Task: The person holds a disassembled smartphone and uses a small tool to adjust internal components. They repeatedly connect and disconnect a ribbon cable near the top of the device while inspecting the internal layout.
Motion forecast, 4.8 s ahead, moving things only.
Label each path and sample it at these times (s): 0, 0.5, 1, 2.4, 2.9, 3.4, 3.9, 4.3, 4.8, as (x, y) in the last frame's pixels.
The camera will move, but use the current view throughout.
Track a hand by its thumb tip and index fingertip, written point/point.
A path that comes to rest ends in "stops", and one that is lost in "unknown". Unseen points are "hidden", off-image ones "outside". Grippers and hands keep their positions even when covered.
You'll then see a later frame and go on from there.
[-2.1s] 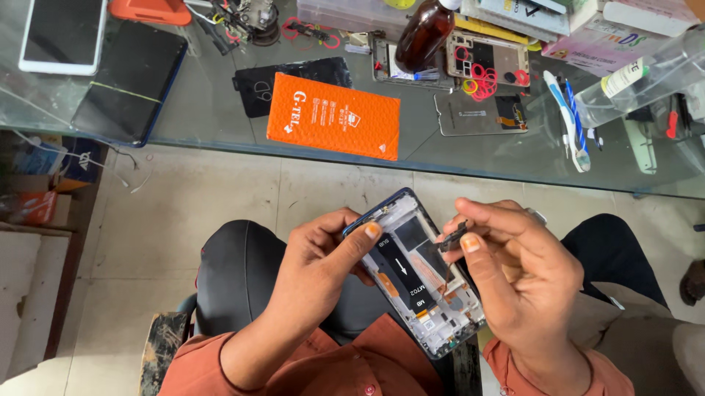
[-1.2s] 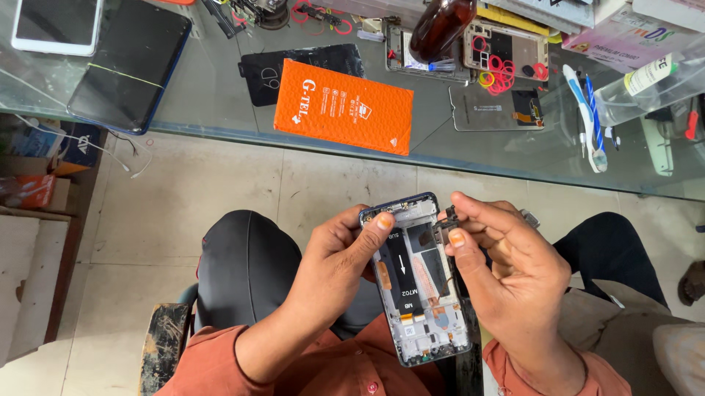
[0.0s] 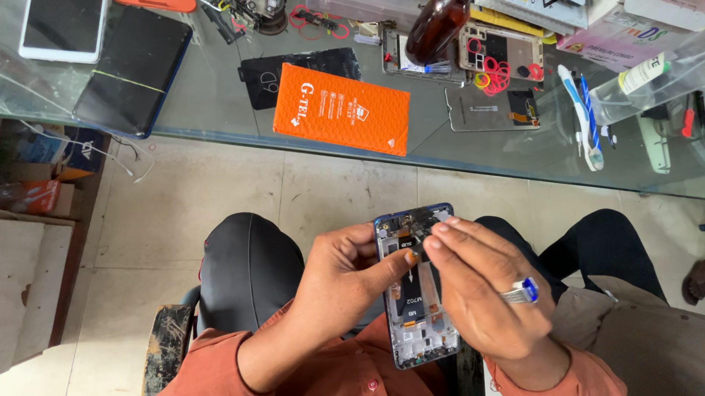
disassembled blue smartphone frame: (419, 286) (425, 282) (429, 284) (422, 294) (425, 295) (424, 301) (403, 295) (404, 296) (407, 304)
small black phone component: (424, 228) (415, 223) (421, 227) (421, 233) (423, 233) (419, 232) (414, 225) (425, 241) (434, 248)
left hand: (411, 259)/(420, 235) (411, 268)/(422, 243) (411, 270)/(425, 249) (409, 274)/(424, 256) (412, 274)/(423, 261) (412, 269)/(414, 243) (397, 246)/(410, 243) (408, 280)/(420, 250) (411, 289)/(424, 250)
right hand: (435, 239)/(432, 235) (426, 252)/(413, 237) (431, 242)/(430, 241) (428, 249)/(427, 190) (430, 248)/(427, 226) (437, 235)/(428, 220) (429, 230)/(426, 215) (446, 245)/(444, 230) (451, 251)/(453, 231)

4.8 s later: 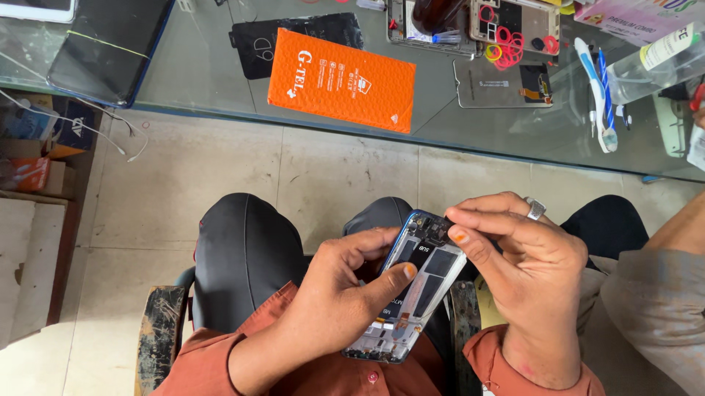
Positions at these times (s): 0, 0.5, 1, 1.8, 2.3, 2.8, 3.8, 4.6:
disassembled blue smartphone frame: (408, 287) (407, 290) (408, 293) (414, 299) (420, 302) (423, 302) (416, 304) (414, 307)
small black phone component: (437, 230) (449, 226) (454, 226) (465, 236) (485, 237) (487, 237) (455, 241) (444, 241)
left hand: (412, 272)/(426, 233) (411, 273)/(429, 236) (412, 276)/(429, 238) (417, 285)/(434, 245) (419, 291)/(436, 249) (419, 291)/(434, 249) (418, 292)/(433, 249) (421, 295)/(437, 254)
right hand: (455, 233)/(457, 213) (465, 221)/(467, 202) (469, 220)/(476, 209) (479, 236)/(491, 234) (501, 236)/(518, 236) (503, 236)/(517, 218) (469, 238)/(486, 222) (462, 236)/(474, 222)

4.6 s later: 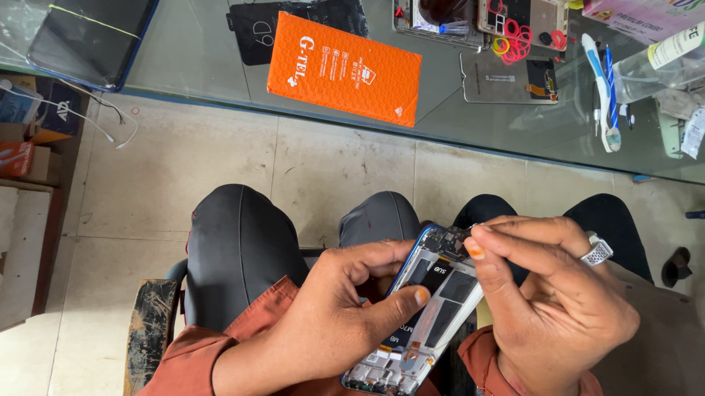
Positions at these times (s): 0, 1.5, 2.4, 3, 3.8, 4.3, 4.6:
left hand: (427, 298)/(444, 254) (423, 283)/(441, 247) (423, 280)/(440, 244) stops
right hand: (473, 237)/(488, 224) (454, 240)/(467, 223) (453, 240)/(461, 220) (444, 254)/(462, 212) (458, 230)/(481, 225) (466, 227)/(470, 218) (475, 233)/(478, 223)

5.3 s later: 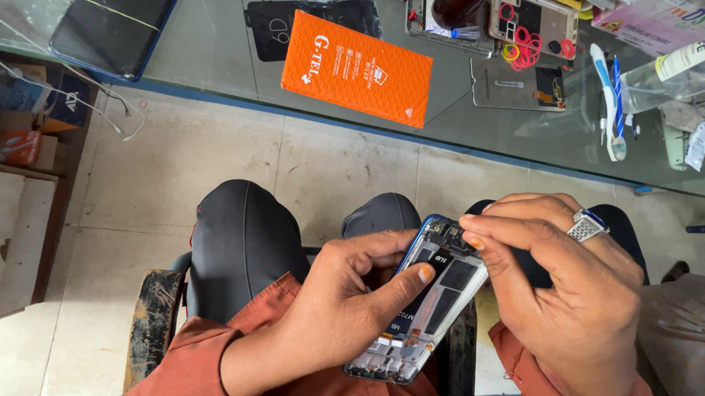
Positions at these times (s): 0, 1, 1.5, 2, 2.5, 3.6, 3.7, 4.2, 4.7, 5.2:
small black phone component: (454, 236) (454, 235) (446, 232) (453, 235) (456, 234) (459, 233) (460, 233) (456, 224) (448, 223) (447, 225)
right hand: (473, 228)/(478, 218) (476, 227)/(481, 214) (457, 223)/(467, 212) (468, 224)/(475, 214) (473, 226)/(482, 217) (477, 226)/(482, 216) (476, 225)/(482, 214) (468, 218)/(477, 205) (460, 219)/(468, 206) (460, 219)/(470, 209)

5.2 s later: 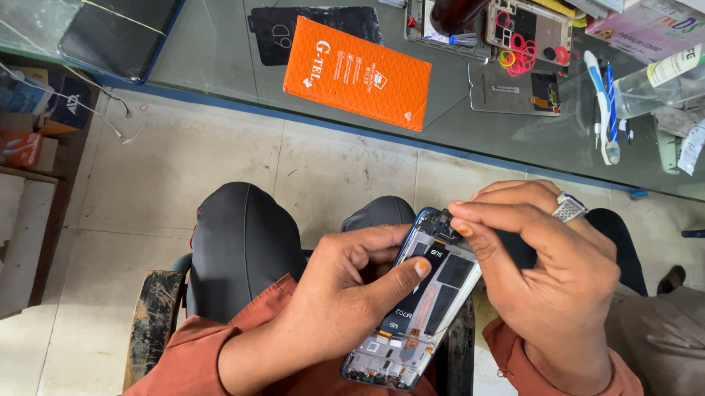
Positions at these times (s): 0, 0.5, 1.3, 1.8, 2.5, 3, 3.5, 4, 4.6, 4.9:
small black phone component: (445, 224) (467, 235) (463, 249) (497, 250) (500, 242) (466, 240) (448, 235) (444, 236) (465, 230) (453, 239)
left hand: (425, 267)/(444, 236) (420, 274)/(436, 239) (417, 277)/(432, 245) (417, 275)/(432, 245) (417, 273)/(433, 243) (420, 275)/(436, 245) (421, 280)/(436, 240) (424, 280)/(439, 240) stops
right hand: (457, 219)/(468, 209) (485, 239)/(496, 226) (477, 245)/(475, 232) (521, 254)/(543, 226) (514, 252)/(532, 240) (480, 249)/(499, 239) (458, 245)/(476, 234) (456, 246)/(473, 233) (482, 235)/(493, 225) (469, 242)/(482, 233)

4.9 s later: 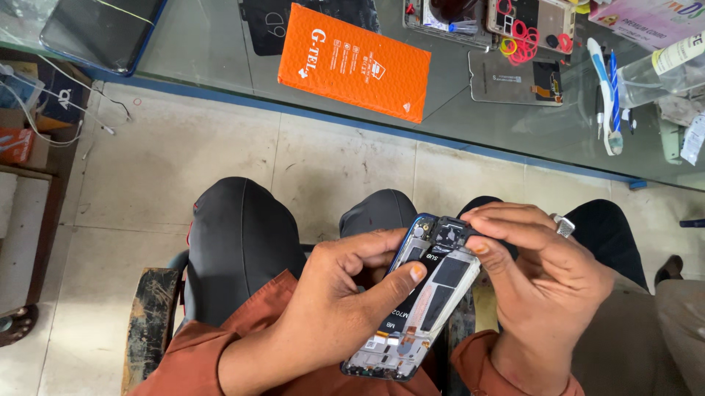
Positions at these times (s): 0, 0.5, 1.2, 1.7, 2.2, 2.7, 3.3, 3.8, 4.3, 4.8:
disassembled blue smartphone frame: (414, 296) (416, 284) (411, 190) (409, 207) (414, 214) (416, 213) (417, 217) (419, 218) (420, 220) (422, 224)
small black phone component: (452, 233) (449, 213) (424, 127) (429, 141) (431, 148) (429, 149) (433, 156) (453, 141) (521, 122) (487, 109)
left hand: (421, 272)/(440, 236) (415, 251)/(429, 218) (407, 158)/(419, 144) (410, 175)/(426, 153) (413, 180)/(425, 158) (412, 183)/(425, 158) (417, 189)/(430, 162) (415, 189)/(426, 162) (411, 191)/(424, 167) (407, 190)/(420, 169)
right hand: (468, 236)/(481, 227) (467, 215)/(475, 200) (442, 130)/(447, 113) (446, 150)/(460, 130) (451, 152)/(457, 135) (451, 153)/(459, 131) (450, 159)/(463, 137) (476, 144)/(475, 134) (547, 118)/(546, 115) (501, 118)/(506, 112)

